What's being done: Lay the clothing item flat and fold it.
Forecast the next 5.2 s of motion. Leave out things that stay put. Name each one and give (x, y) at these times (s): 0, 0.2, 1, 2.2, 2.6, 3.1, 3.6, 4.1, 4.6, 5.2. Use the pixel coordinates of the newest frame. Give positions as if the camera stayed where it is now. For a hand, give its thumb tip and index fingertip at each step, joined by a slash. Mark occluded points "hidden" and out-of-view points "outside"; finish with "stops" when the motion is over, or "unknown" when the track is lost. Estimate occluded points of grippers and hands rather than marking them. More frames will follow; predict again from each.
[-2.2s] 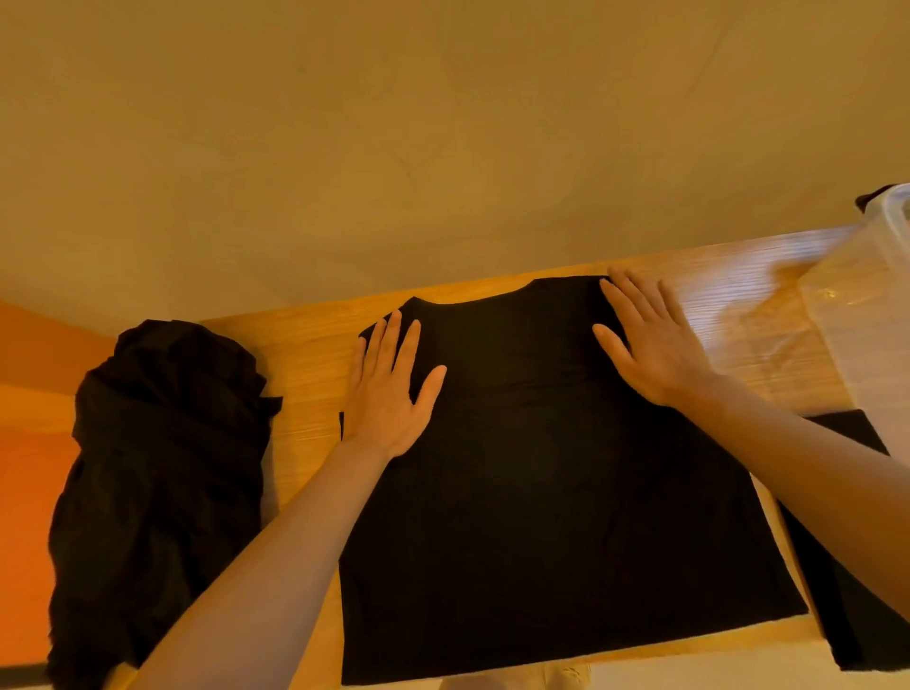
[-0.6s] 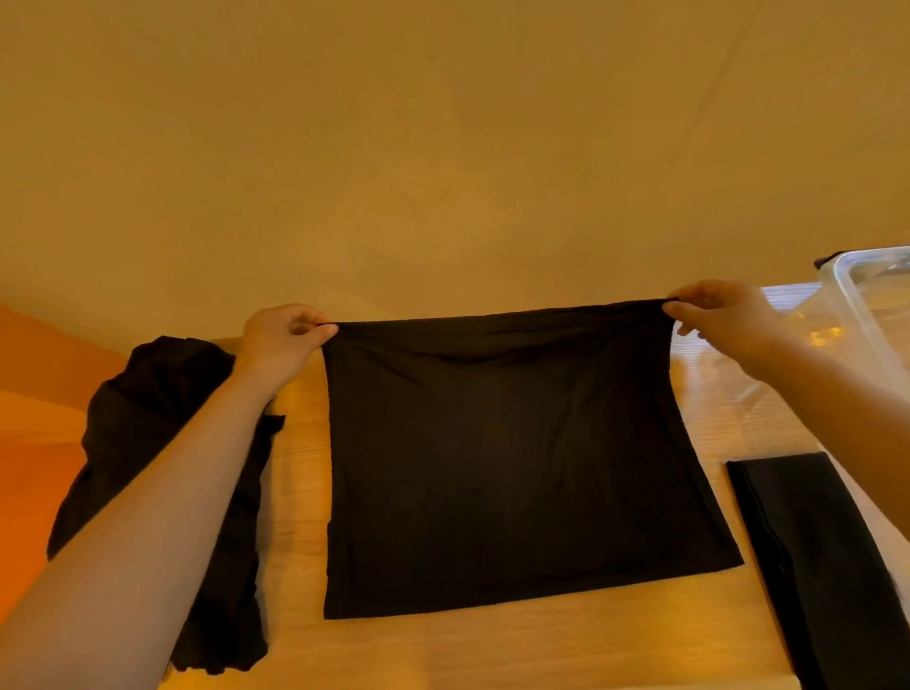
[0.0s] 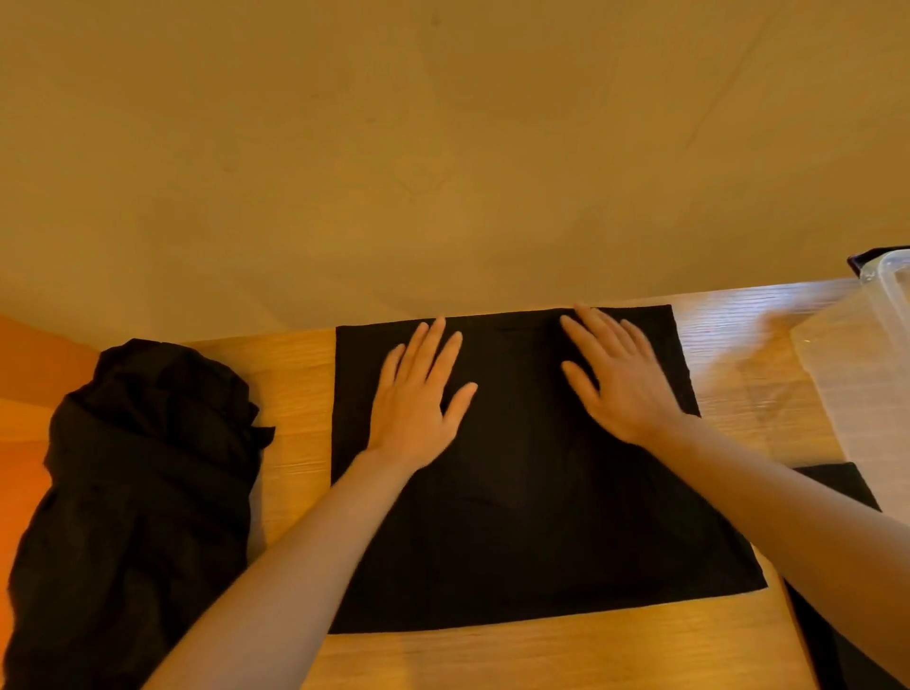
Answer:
black sleeveless shirt: (523, 467) (523, 467) (523, 467) (524, 523) (536, 558) (543, 590) (547, 578) (535, 494) (530, 465) (502, 468)
left hand: (468, 382)/(451, 332) (440, 376)/(413, 326) (445, 549)/(413, 488) outside/(375, 677) outside outside outside/(272, 678) (290, 480)/(283, 455) (351, 402)/(350, 400) (515, 509)/(517, 506)
right hand: (566, 363)/(565, 318) (584, 354)/(589, 307) (645, 528)/(642, 469) (727, 682)/(709, 619) outside outside (868, 683)/(856, 648) (802, 454)/(793, 438) (713, 391)/(707, 389) (534, 533)/(523, 522)

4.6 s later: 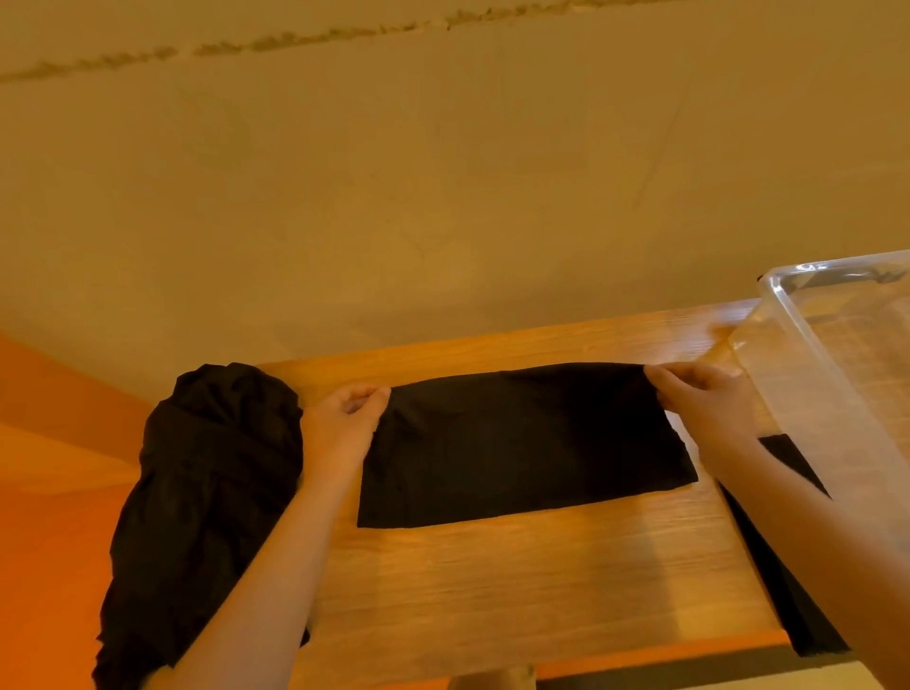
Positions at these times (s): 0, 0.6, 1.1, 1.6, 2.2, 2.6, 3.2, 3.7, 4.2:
black sleeveless shirt: (523, 444) (498, 437) (496, 434) (494, 430) (497, 453) (511, 451) (551, 341) (537, 265) (486, 268)
left hand: (385, 383)/(384, 383) (507, 447)/(508, 442) (494, 456)/(494, 447) (470, 439)/(510, 436) (514, 388)/(497, 391) (494, 377)/(495, 378) (484, 255)/(500, 262) (442, 146)/(423, 162) (388, 136)/(367, 142)
right hand: (650, 367)/(649, 369) (521, 463)/(513, 455) (511, 460)/(500, 453) (510, 457)/(502, 446) (527, 459)/(525, 449) (532, 462)/(531, 447) (687, 360)/(687, 337) (740, 169)/(742, 149) (641, 129)/(630, 132)

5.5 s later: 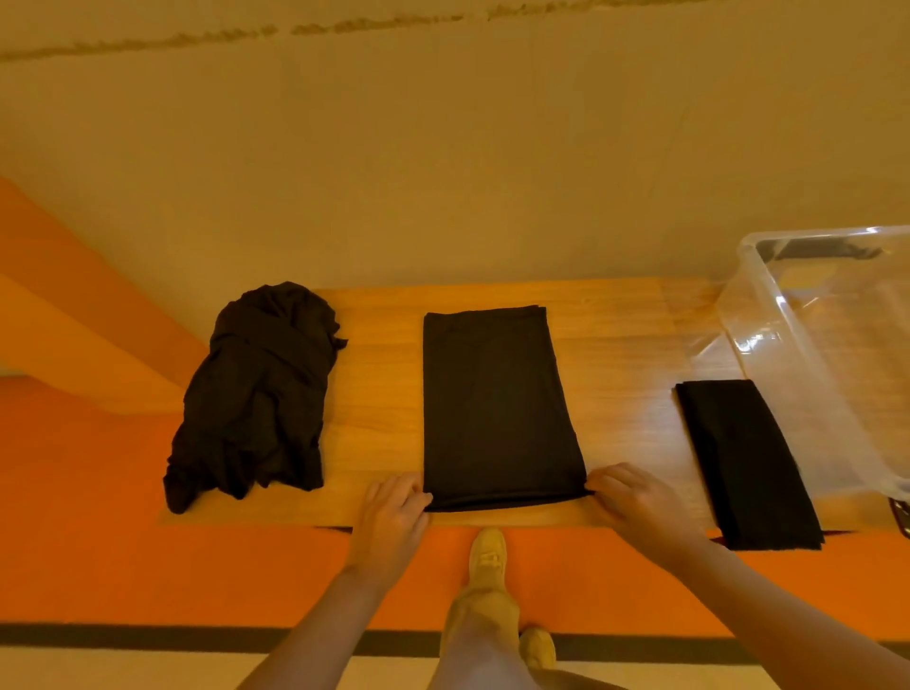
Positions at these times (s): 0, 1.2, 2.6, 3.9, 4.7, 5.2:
left hand: (423, 521)/(430, 503) (474, 419)/(450, 381) (468, 337)/(457, 308) (434, 552)/(458, 517) (438, 455)/(443, 444) (442, 399)/(444, 393)
right hand: (594, 510)/(584, 491) (515, 417)/(523, 378) (509, 326)/(522, 296) (581, 533)/(564, 510) (593, 469)/(587, 455) (572, 403)/(571, 402)

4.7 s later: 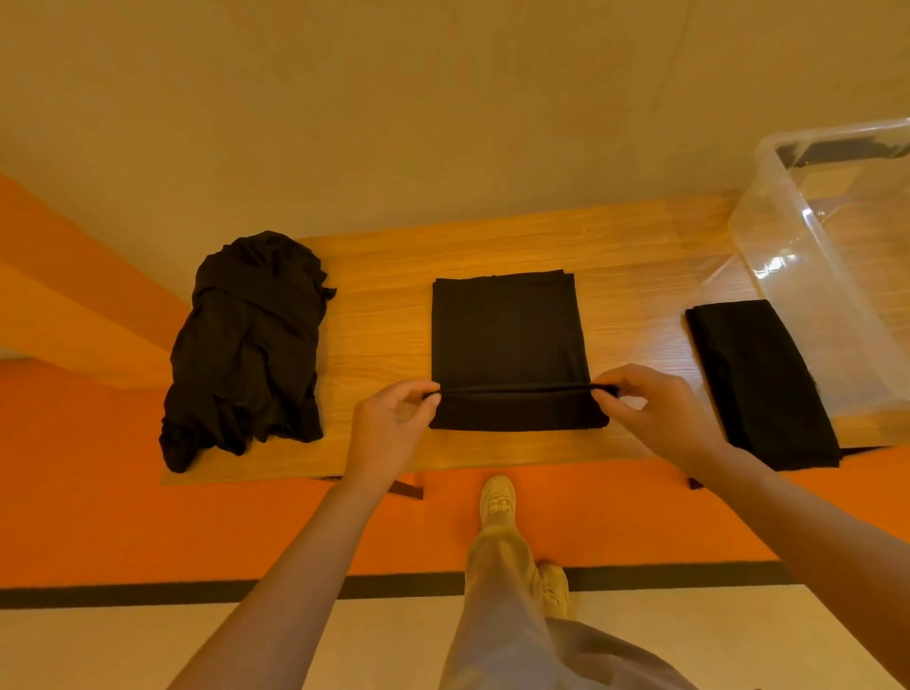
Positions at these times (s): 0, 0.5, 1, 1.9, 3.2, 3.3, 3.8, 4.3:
black sleeveless shirt: (509, 353) (511, 347) (507, 344) (508, 350) (510, 373) (510, 379) (511, 382) (510, 391)
left hand: (435, 393)/(440, 381) (438, 339)/(439, 334) (465, 339)/(460, 322) (473, 324)/(463, 297) (444, 394)/(447, 384) (441, 406)/(446, 402) (487, 371)/(477, 343) (482, 403)/(465, 365)
right hand: (598, 397)/(592, 383) (574, 334)/(574, 333) (550, 344)/(555, 321) (539, 329)/(540, 302) (584, 385)/(569, 363) (584, 403)/(572, 388) (532, 374)/(534, 339) (531, 395)/(551, 349)

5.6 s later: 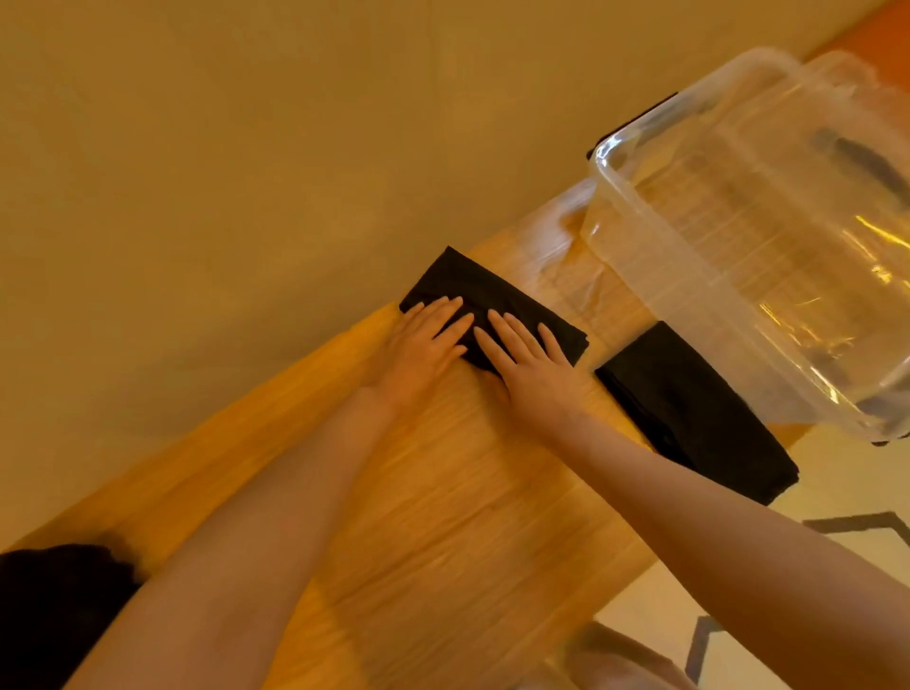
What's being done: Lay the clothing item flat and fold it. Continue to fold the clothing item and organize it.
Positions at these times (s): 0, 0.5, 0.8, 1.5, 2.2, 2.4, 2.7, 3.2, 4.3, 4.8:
black sleeveless shirt: (495, 306) (567, 276) (570, 275) (571, 275) (539, 259) stops
crumpled black garment: (54, 605) (54, 605) (54, 605) (54, 605) (54, 605) (54, 605) (54, 605) (54, 605) (155, 577) (142, 596)
left hand: (452, 350)/(460, 316) (526, 296)/(542, 272) (528, 293)/(547, 267) (542, 323)/(560, 297) (585, 393)/(588, 352) (572, 466)/(558, 421) (541, 610)/(500, 537) outside outside outside
right hand: (490, 373)/(482, 326) (562, 338)/(570, 288) (584, 349)/(590, 297) (603, 365)/(609, 325) (650, 435)/(637, 372) (670, 485)/(620, 404) (608, 547)/(568, 485) outside/(400, 642) outside outside

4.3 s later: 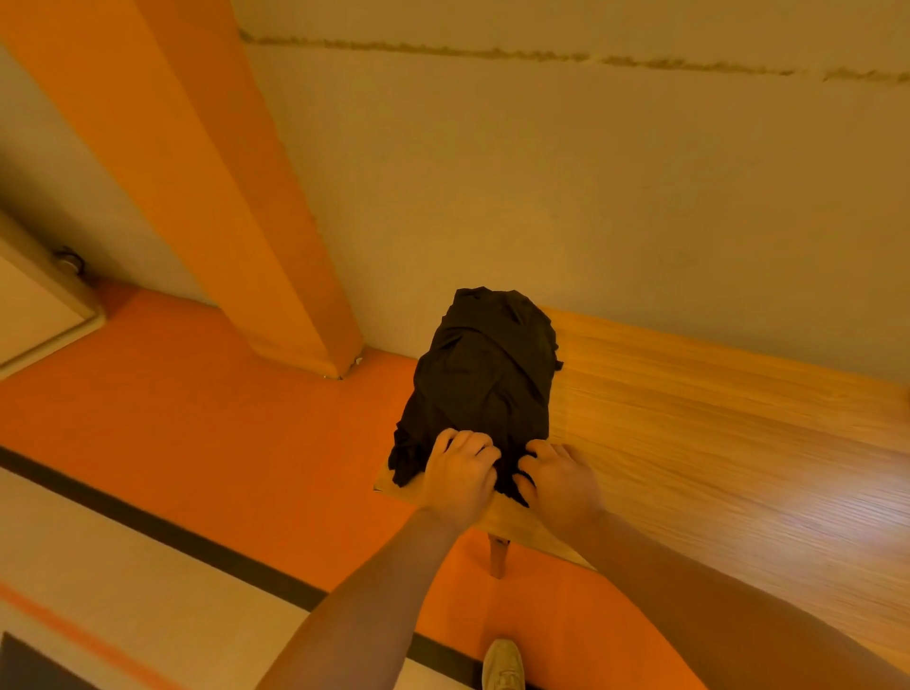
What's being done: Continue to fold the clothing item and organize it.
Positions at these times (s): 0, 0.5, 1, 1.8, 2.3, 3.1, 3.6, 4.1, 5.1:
left hand: (494, 469)/(498, 466) (503, 433)/(507, 422) (506, 432)/(499, 428) (453, 440)/(448, 427) (480, 445)/(484, 426) (444, 420)/(448, 402) (430, 432)/(435, 419) (477, 418)/(493, 407) (446, 438)/(455, 419)
right hand: (516, 482)/(520, 477) (508, 458)/(517, 448) (526, 444)/(508, 433) (552, 435)/(539, 425) (550, 446)/(551, 427) (574, 414)/(555, 390) (572, 430)/(570, 417) (573, 406)/(548, 397) (592, 372)/(577, 355)

